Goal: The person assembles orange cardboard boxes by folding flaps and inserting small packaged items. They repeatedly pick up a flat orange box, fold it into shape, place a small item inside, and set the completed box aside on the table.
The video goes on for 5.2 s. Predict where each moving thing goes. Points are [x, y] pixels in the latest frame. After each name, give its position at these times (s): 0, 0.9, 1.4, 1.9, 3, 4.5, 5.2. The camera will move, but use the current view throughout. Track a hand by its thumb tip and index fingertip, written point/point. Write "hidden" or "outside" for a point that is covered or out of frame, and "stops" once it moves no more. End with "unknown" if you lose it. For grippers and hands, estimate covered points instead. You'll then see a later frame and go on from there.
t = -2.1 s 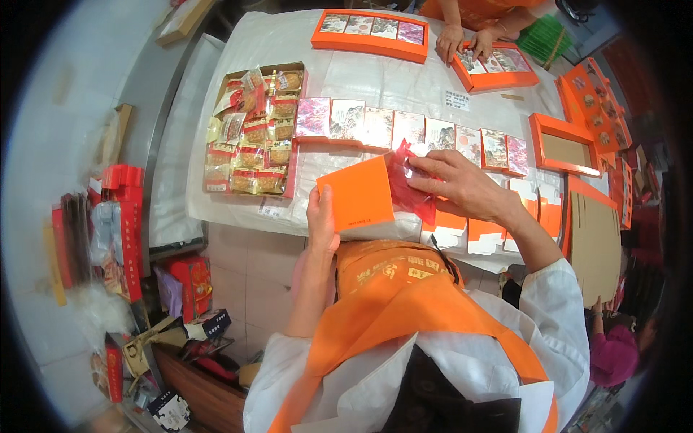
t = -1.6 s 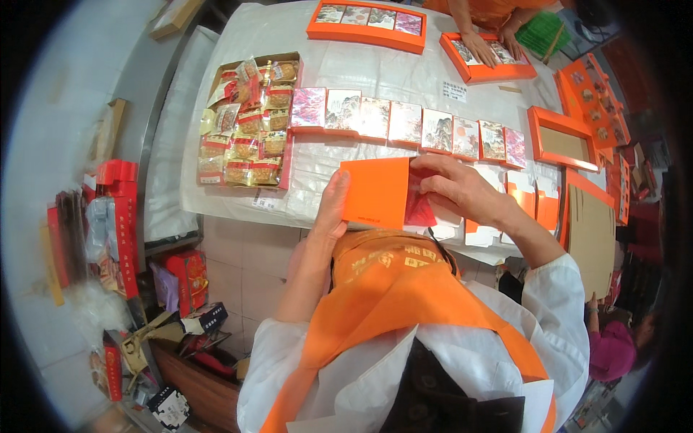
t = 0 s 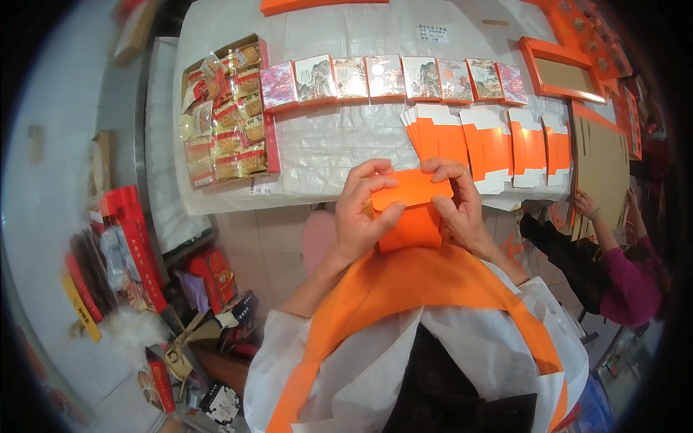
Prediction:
orange box with red sun print: [412, 208] [412, 210] [427, 184] [388, 148] [386, 72] stops
orange box with landscape print: [442, 139] [442, 139] [442, 139] [442, 139] [442, 139] [447, 125] [460, 154]
left hand: [400, 205]/[389, 186] [386, 191]/[394, 172] [430, 194]/[427, 170] [379, 156]/[369, 148] [388, 171]/[386, 169] [444, 136]/[448, 137] [452, 158]/[439, 135]
right hand: [436, 198]/[438, 177] [441, 182]/[430, 183] [420, 134]/[408, 130] [410, 163]/[406, 155] [447, 140]/[453, 134] [464, 181]/[458, 167] [448, 185]/[442, 172]

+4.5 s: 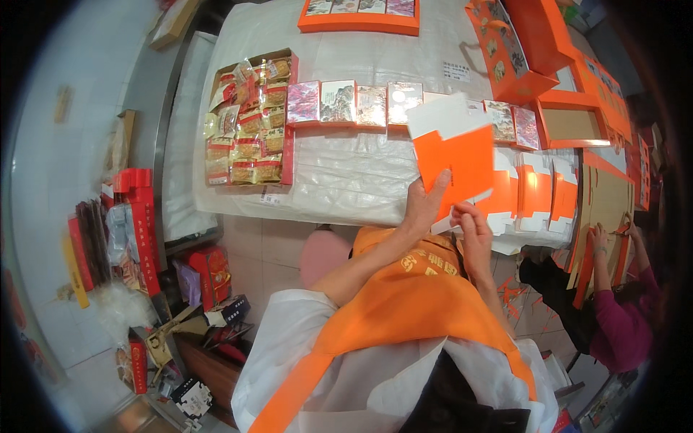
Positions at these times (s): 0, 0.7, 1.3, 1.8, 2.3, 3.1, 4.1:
orange box with landscape print: [455, 162] [463, 192] [434, 228] [425, 240] [426, 238] [427, 240] [289, 233]
gold wrapped mooncake: [274, 117] [274, 117] [274, 117] [274, 117] [274, 117] [274, 117] [259, 143]
left hand: [448, 173]/[452, 174] [451, 193]/[444, 171] [422, 244]/[406, 181] [398, 211]/[397, 199] [413, 222]/[416, 206] [415, 213]/[423, 193] [250, 239]/[249, 238]
right hand: [462, 217]/[459, 204] [446, 219]/[443, 207] [464, 214]/[465, 185] [467, 221]/[483, 202] [444, 230]/[457, 209] [470, 205]/[456, 199] [272, 149]/[264, 132]

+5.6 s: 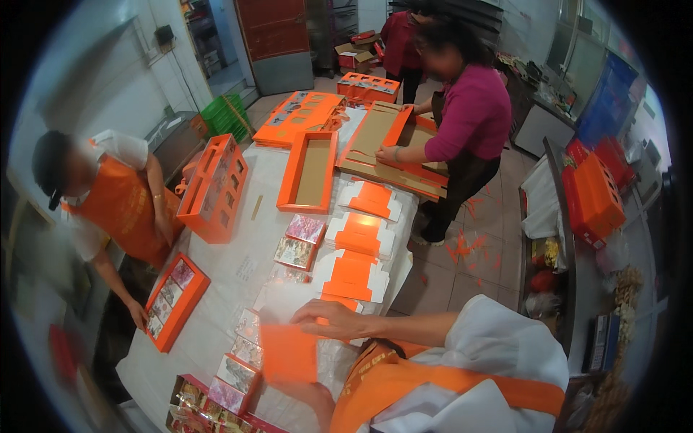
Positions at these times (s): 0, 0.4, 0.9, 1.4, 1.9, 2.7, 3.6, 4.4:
orange box with landscape print: [289, 352] [354, 368] [335, 393] [335, 395] [338, 395] [314, 377] [263, 371] [244, 351]
left hand: [279, 372]/[275, 364] [338, 375]/[314, 361] [325, 388]/[318, 391] [335, 388]/[320, 384] [325, 388]/[323, 380] [330, 374]/[313, 362] [279, 385]/[271, 385] [302, 411]/[301, 408]
right hand: [303, 326]/[295, 320] [340, 346]/[328, 343] [344, 362]/[342, 357] [347, 363]/[335, 356] [341, 357]/[334, 360] [294, 354]/[285, 354] [289, 363]/[290, 368] [261, 348]/[267, 350]

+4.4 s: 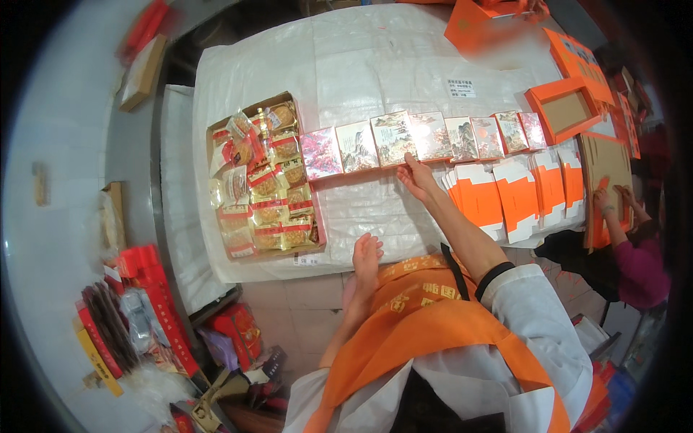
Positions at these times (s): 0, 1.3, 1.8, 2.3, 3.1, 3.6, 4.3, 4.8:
orange box with white flaps: [478, 200] [478, 200] [480, 202] [481, 202] [499, 226] [480, 237] [511, 299] [506, 285]
left hand: [373, 240]/[369, 234] [461, 227]/[456, 218] [469, 230]/[459, 222] [465, 225]/[457, 222] [470, 215]/[480, 216] [458, 240]/[445, 221] [477, 272]/[481, 249] [466, 253]/[466, 250]
right hand: [406, 153]/[405, 160] [477, 231]/[484, 211] [471, 237]/[475, 215] [471, 241]/[473, 217] [493, 239]/[487, 228] [501, 290]/[488, 285] [511, 261]/[501, 261] [503, 243]/[504, 236]

